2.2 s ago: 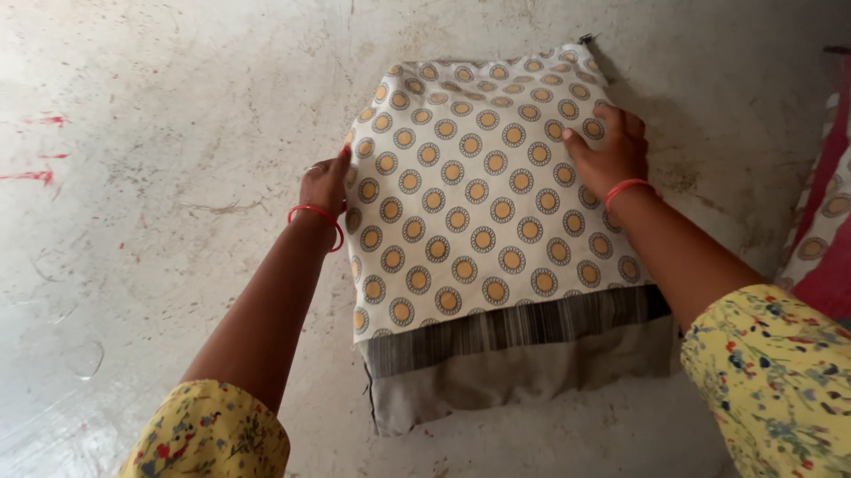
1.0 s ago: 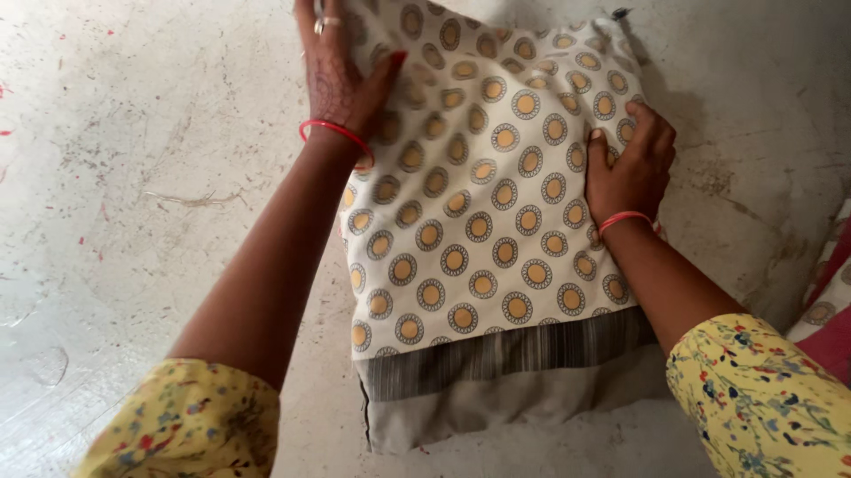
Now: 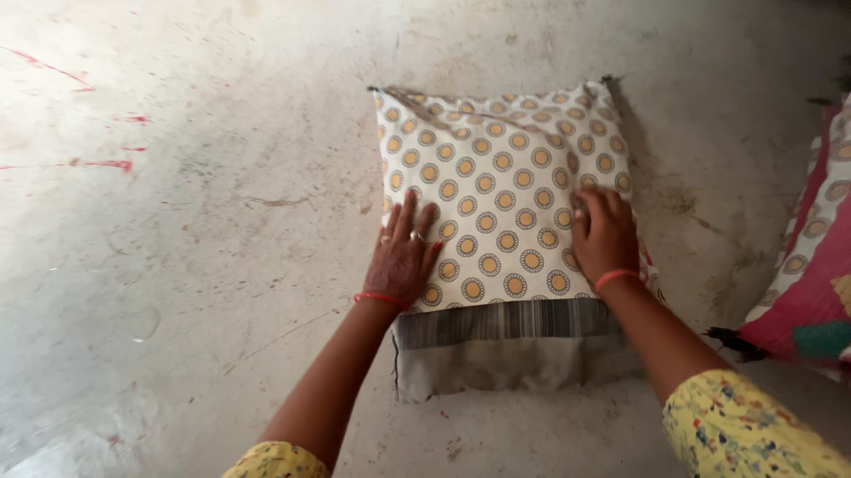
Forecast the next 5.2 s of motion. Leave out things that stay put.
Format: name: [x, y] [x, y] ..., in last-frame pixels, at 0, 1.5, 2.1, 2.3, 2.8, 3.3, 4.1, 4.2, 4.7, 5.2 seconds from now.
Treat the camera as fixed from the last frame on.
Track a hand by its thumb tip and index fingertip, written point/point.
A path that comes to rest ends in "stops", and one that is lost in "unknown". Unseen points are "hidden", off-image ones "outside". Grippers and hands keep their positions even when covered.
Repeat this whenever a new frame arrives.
white cushion cover with yellow circles: [505, 199] [514, 176] [515, 185] [515, 177] [520, 183] [520, 180] [516, 188] [517, 191] [515, 196] [512, 198]
grey cushion with dark striped band: [512, 345] [538, 326] [540, 326] [540, 311] [544, 315] [546, 314] [546, 317] [551, 317] [537, 328] [533, 333]
left hand: [442, 242]/[429, 203] [407, 269]/[417, 275] [409, 290]/[408, 292] [395, 288]/[396, 288] [415, 284]/[392, 271] [419, 271]/[398, 263] [411, 313]/[407, 291] [434, 317]/[420, 290] [490, 314]/[486, 274] [549, 323]/[555, 264]
right hand: [579, 214]/[578, 195] [454, 342]/[436, 284] [478, 338]/[447, 277] [492, 303]/[456, 255] [479, 311]/[450, 265] [476, 314]/[449, 269] [469, 342]/[452, 280] [472, 347]/[456, 286] [536, 350]/[553, 297] [539, 349]/[554, 296]

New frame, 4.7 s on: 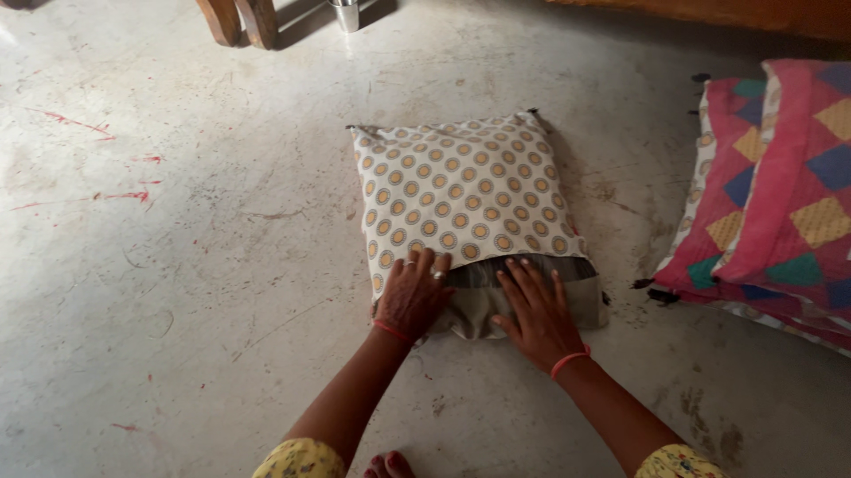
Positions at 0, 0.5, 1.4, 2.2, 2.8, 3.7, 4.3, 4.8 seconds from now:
grey cushion with dark striped band: [492, 297] [491, 306] [498, 302] [457, 307] [466, 306] stops
left hand: [454, 290]/[447, 256] [504, 297]/[501, 247] [512, 325]/[505, 291] [549, 304]/[544, 258] [562, 340]/[572, 274] [527, 314]/[559, 288] [525, 315]/[556, 286] [535, 311]/[564, 276]
right hand: [494, 317]/[503, 273] [496, 317]/[505, 274] [513, 305]/[520, 277] [542, 306]/[565, 267] [566, 290]/[572, 259] [585, 292]/[580, 258] [587, 286]/[581, 254] [593, 287]/[582, 261]

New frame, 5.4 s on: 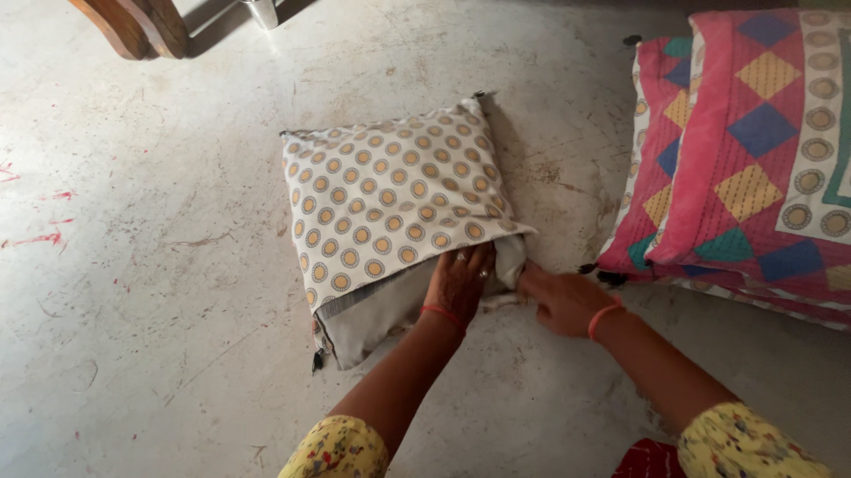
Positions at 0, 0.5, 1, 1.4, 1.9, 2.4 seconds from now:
left hand: [477, 281]/[492, 242] [476, 307]/[495, 276] [485, 293]/[507, 256] [500, 330]/[502, 280] [511, 317]/[510, 269] [456, 335]/[480, 304]
right hand: [541, 311]/[528, 293] [536, 298]/[518, 284] [538, 287]/[529, 278] [548, 267]/[541, 258] [521, 277]/[516, 263] [537, 287]/[529, 273]

